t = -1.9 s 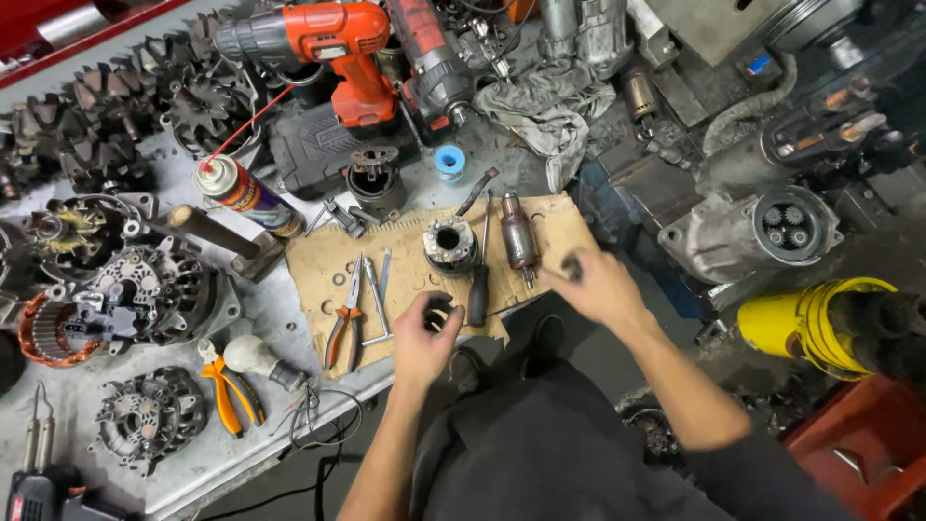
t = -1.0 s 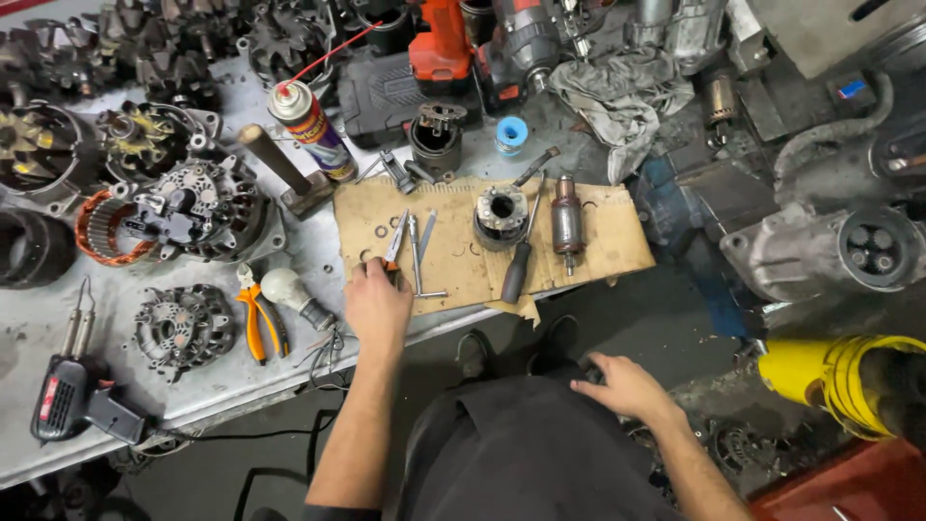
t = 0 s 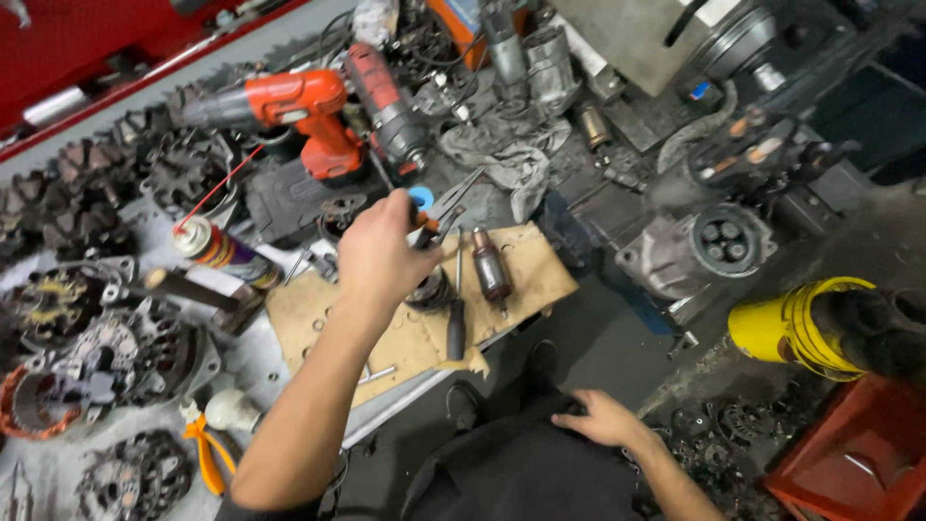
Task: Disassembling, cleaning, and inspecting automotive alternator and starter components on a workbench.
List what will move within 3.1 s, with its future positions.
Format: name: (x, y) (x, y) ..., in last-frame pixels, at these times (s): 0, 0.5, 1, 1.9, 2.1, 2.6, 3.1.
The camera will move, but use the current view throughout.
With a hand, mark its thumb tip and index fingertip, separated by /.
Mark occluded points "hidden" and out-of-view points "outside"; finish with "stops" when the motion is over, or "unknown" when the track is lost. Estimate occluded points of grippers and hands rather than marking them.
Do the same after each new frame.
orange-handled needle-nose pliers: (433, 227) (512, 157) (462, 156) stops
dark starter housing with brush plate and short strap: (427, 291) (427, 291) (427, 291) (427, 291) (427, 291) (393, 300) (372, 335)
left hand: (432, 249)/(414, 222) (501, 160)/(504, 145) (569, 195)/(565, 166) (329, 369)/(326, 366) (344, 355)/(324, 333) (397, 331)/(369, 285) (355, 363)/(357, 333)

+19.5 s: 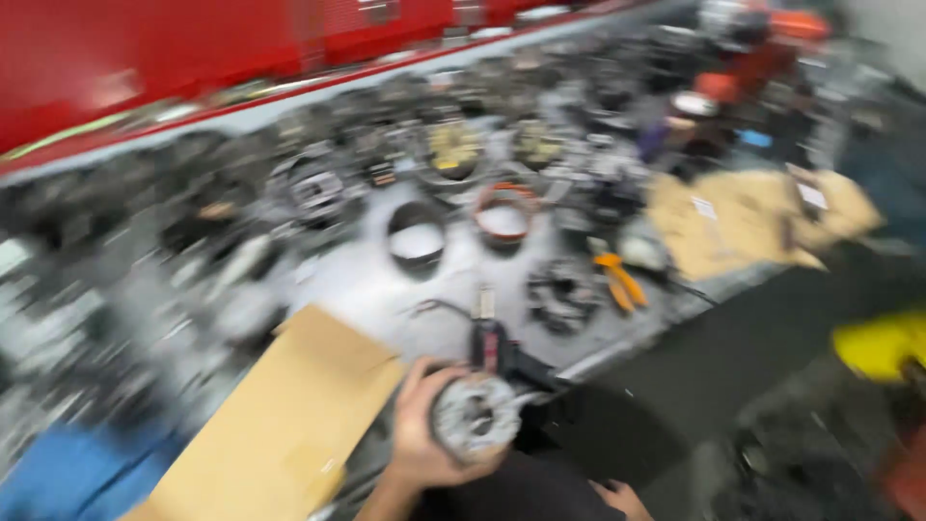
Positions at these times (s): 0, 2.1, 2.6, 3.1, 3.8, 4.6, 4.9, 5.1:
dark starter housing with brush plate and curved cable: (473, 418) (630, 332) (693, 293) (759, 252) (783, 204) (797, 195) (792, 199) (791, 201)
steel T-handle socket wrench: hidden (836, 282) (893, 114) (845, 136) stops
left hand: (501, 443)/(469, 371) (638, 315)/(631, 310) unknown
right hand: (592, 487)/(586, 482) (839, 272)/(827, 287) (890, 123)/(880, 141) (864, 144)/(873, 149) (814, 248)/(822, 225) (829, 221)/(829, 185) (819, 227)/(825, 192) (815, 227)/(823, 191)

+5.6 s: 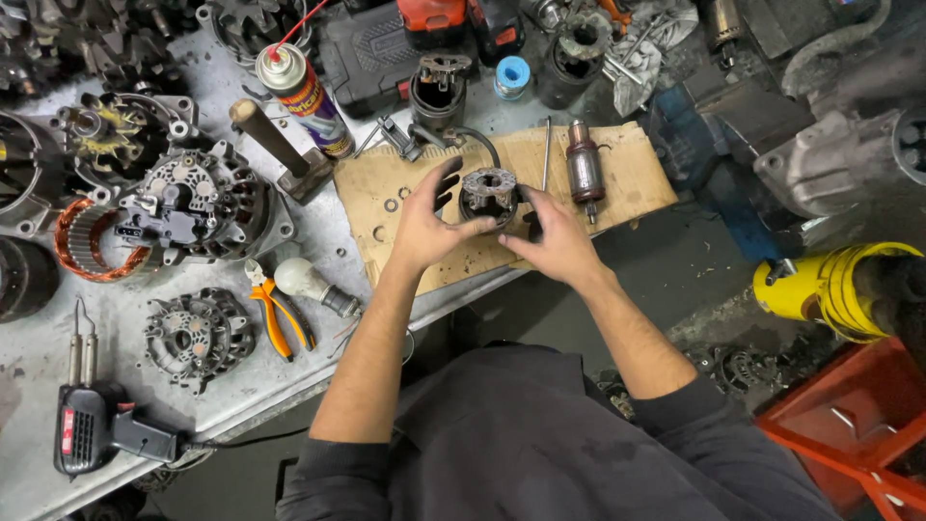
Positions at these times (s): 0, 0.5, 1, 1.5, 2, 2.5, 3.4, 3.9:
thin flat metal blade: hidden (436, 206) (449, 212) (447, 207) (405, 197) (362, 187) stops
left hand: (492, 224)/(457, 159) (439, 243)/(424, 233) (437, 244)/(430, 244) (433, 239)/(427, 238) (405, 221)/(403, 218) (444, 326)/(436, 306) (345, 467)/(338, 458) (334, 477)/(334, 464)
right hand: (502, 242)/(522, 191) (522, 264)/(529, 230) (531, 269)/(533, 249) (520, 267)/(519, 247) (510, 267)/(507, 250) (483, 300)/(484, 280) (409, 429)/(414, 404) (399, 376)/(400, 365)

